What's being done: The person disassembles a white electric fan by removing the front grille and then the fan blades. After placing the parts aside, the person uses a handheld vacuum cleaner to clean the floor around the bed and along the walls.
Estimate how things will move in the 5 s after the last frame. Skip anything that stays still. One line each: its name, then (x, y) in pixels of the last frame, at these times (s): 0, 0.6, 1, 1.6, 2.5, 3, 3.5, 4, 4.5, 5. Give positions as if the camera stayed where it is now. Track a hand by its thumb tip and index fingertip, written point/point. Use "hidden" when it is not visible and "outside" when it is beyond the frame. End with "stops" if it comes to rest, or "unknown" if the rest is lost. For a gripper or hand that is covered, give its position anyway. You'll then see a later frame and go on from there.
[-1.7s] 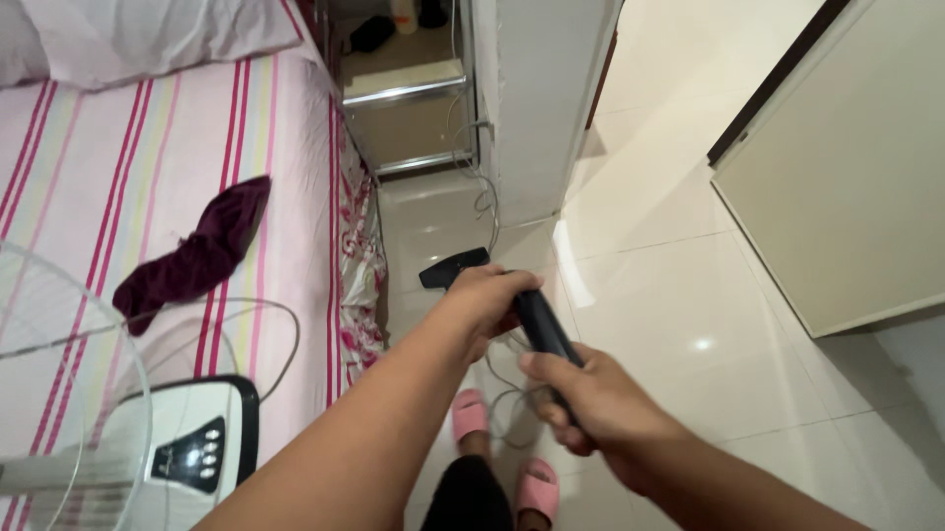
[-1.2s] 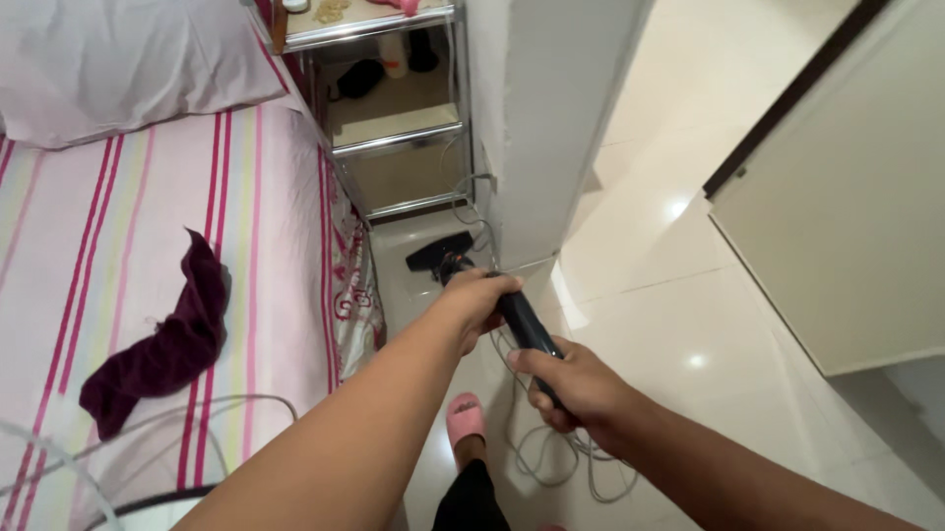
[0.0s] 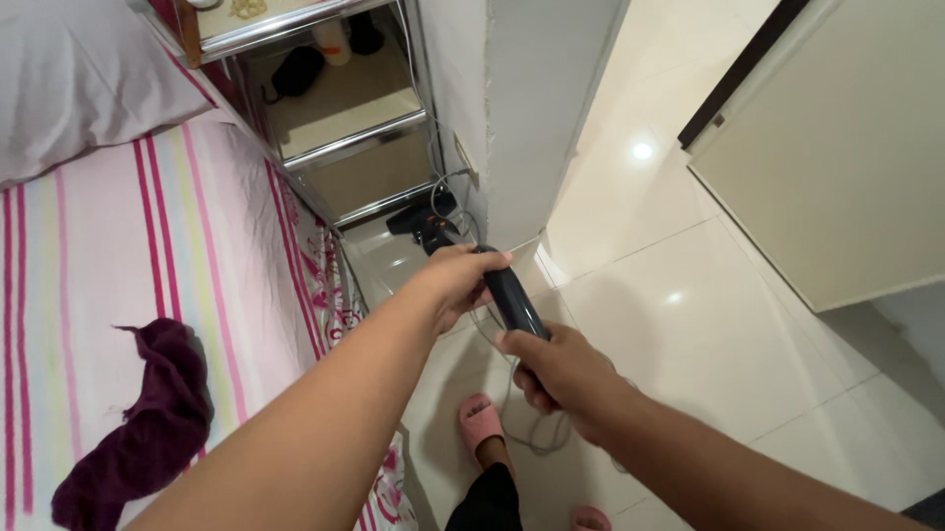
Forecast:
black corded stick vacuum cleaner: (480, 258) (572, 466) (465, 431) (396, 303) outside outside outside outside outside outside
left hand: (509, 256)/(500, 258) (680, 481)/(651, 459) (555, 424)/(525, 394) (417, 285)/(398, 275) outside outside outside outside outside outside
right hand: (504, 335)/(516, 352) outside outside (429, 365)/(450, 369) outside outside outside outside outside outside

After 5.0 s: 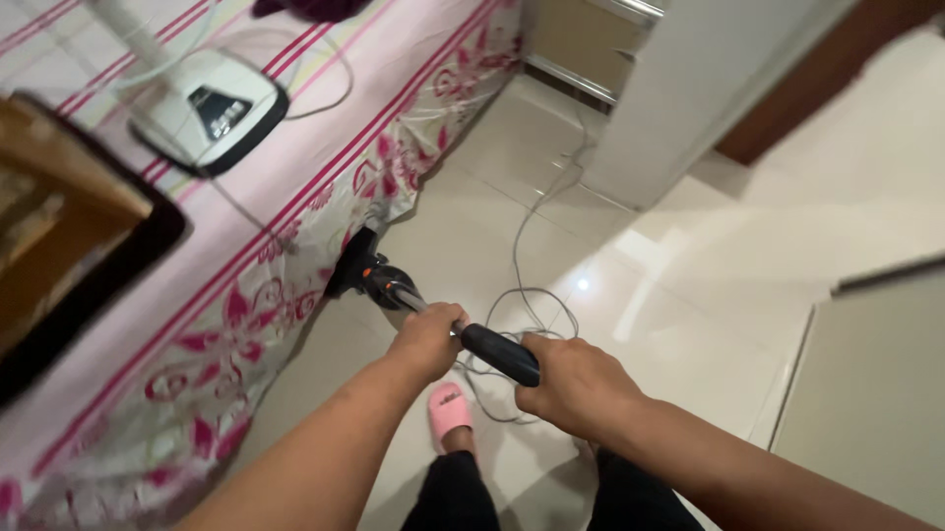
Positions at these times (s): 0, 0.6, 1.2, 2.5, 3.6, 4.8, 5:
black corded stick vacuum cleaner: (413, 302) (473, 501) outside (708, 309) outside outside outside
left hand: (461, 343)/(462, 326) (542, 450)/(528, 437) outside (735, 252)/(733, 250) outside outside outside
right hand: (529, 395)/(534, 370) (652, 432)/(633, 412) outside (923, 170)/(901, 154) outside outside outside

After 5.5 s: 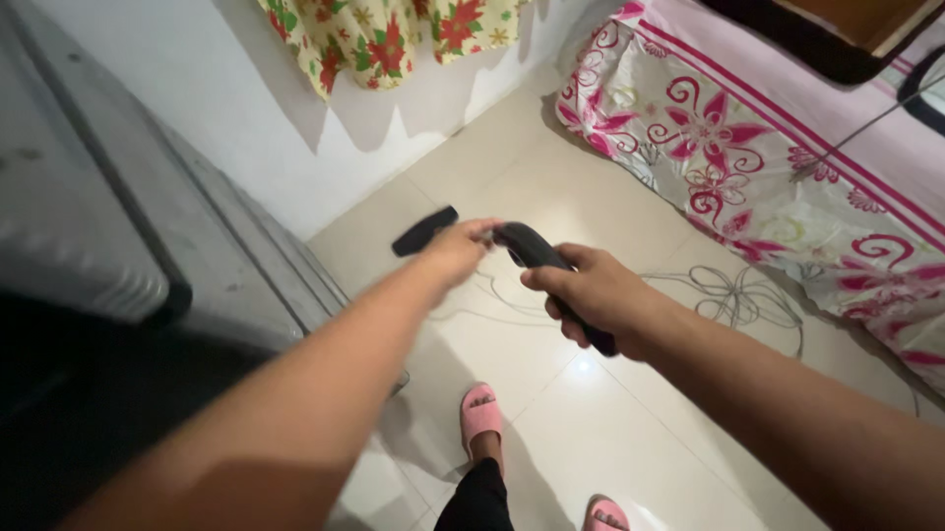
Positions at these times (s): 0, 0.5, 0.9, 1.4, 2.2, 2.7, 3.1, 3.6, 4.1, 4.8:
black corded stick vacuum cleaner: (502, 236) (450, 165) (452, 202) (583, 220) (497, 301) (450, 408) (414, 511) outside outside outside
left hand: (485, 244)/(503, 224) (451, 196)/(458, 157) (488, 242)/(512, 225) (596, 274)/(631, 241) (572, 304)/(574, 291) (500, 353)/(485, 339) (443, 445)/(417, 425) outside outside outside
right hand: (527, 278)/(533, 280) (458, 191)/(470, 198) (515, 263)/(529, 264) (628, 304)/(636, 317) (697, 322)/(697, 295) (609, 342)/(592, 330) (549, 427)/(546, 411) outside outside outside

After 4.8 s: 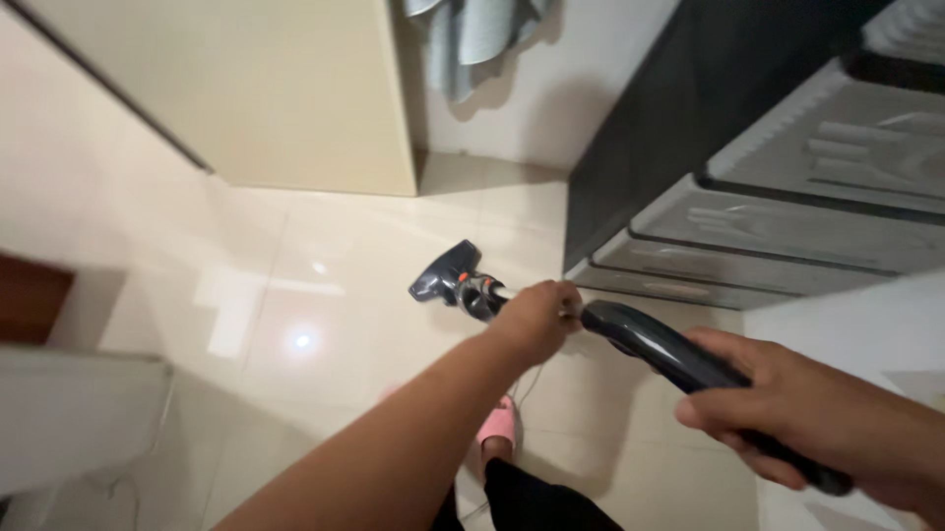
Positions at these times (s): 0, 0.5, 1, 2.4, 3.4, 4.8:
black corded stick vacuum cleaner: (509, 296) (406, 418) (227, 485) (549, 493) (186, 478) (116, 207)
left hand: (577, 325)/(573, 309) (437, 419)/(430, 397) (273, 465)/(262, 438) (635, 474)/(626, 460) (266, 416)/(273, 419) (148, 218)/(156, 217)
right hand: (668, 412)/(670, 377) (523, 520)/(509, 460) outside (820, 520)/(749, 440) outside/(301, 518) (128, 200)/(137, 198)

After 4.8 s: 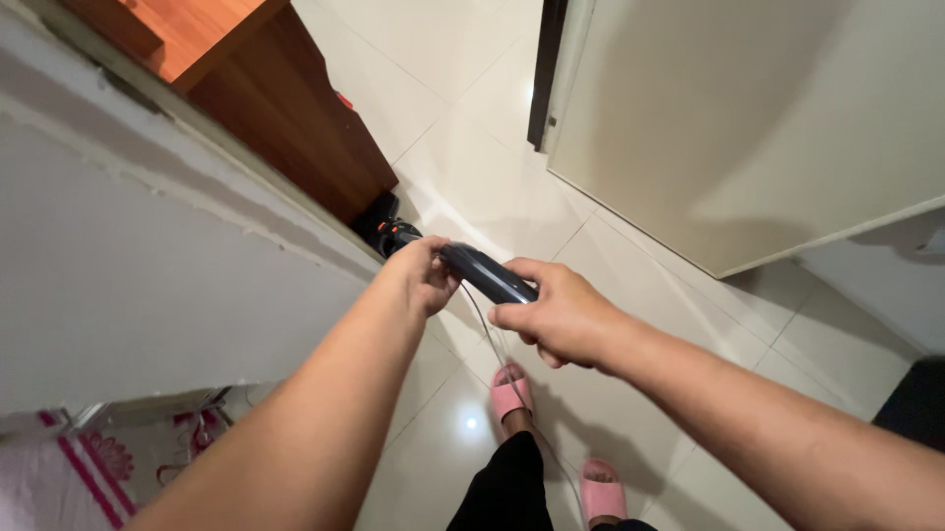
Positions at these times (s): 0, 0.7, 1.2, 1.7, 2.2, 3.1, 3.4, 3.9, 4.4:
black corded stick vacuum cleaner: (446, 254) (511, 257) (557, 312) (596, 267) (581, 235) (883, 501) outside outside (867, 430)
cream door with metal knob: (738, 125) (738, 125) (738, 125) (738, 125) (738, 125) (738, 125) (738, 125) (738, 125) (661, 105)
left hand: (447, 243)/(453, 246) (579, 269)/(580, 274) (632, 325)/(637, 332) (598, 256)/(597, 263) (577, 221)/(575, 234) (865, 474)/(858, 491) (852, 453)/(842, 456) (720, 181)/(713, 201) outside/(692, 25)
right hand: (495, 317)/(492, 298) (641, 364)/(643, 346) (693, 446)/(707, 438) (648, 351)/(647, 341) (610, 302)/(608, 285) outside outside outside outside

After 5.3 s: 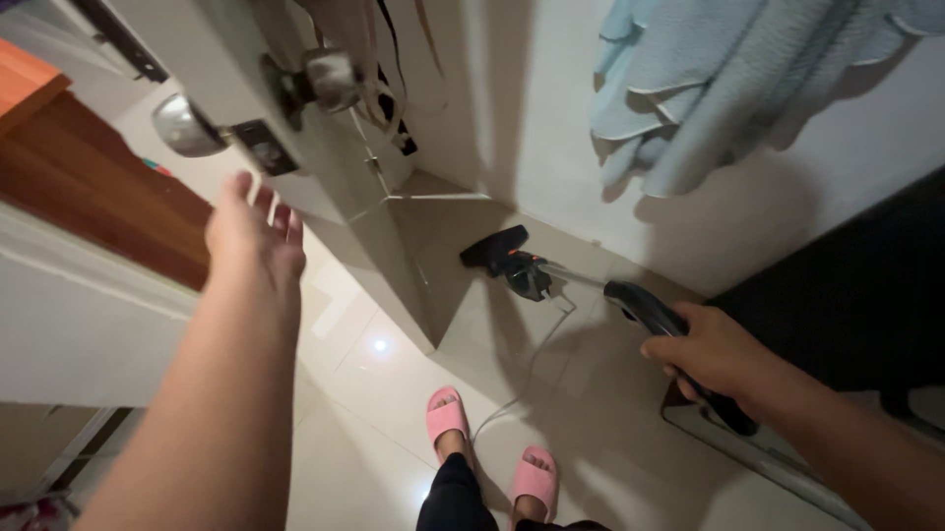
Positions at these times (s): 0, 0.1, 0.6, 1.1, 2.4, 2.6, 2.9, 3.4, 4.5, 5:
black corded stick vacuum cleaner: (573, 277) (565, 258) (530, 215) (484, 180) (500, 213) (506, 222) (522, 253) (599, 350) (403, 221) (317, 142)
cream door with metal knob: (332, 170) (307, 158) (245, 163) (274, 169) (319, 156) (324, 151) (338, 142) (414, 162) (495, 56) (495, 56)
left hand: (236, 173)/(250, 173) (237, 204)/(242, 202) (130, 215)/(131, 197) (191, 211)/(162, 184) (268, 157)/(222, 147) (283, 147)/(227, 140) (313, 135)/(264, 123) (414, 114)/(350, 92) (408, 266)/(408, 251) (313, 213)/(319, 205)
right hand: (642, 346)/(654, 339) (636, 324)/(646, 324) (600, 251)/(601, 250) (526, 210)/(532, 211) (550, 264)/(554, 259) (559, 277)/(558, 265) (581, 315)/(592, 309) (752, 482)/(757, 464) (471, 264)/(479, 256) (373, 179)/(382, 175)

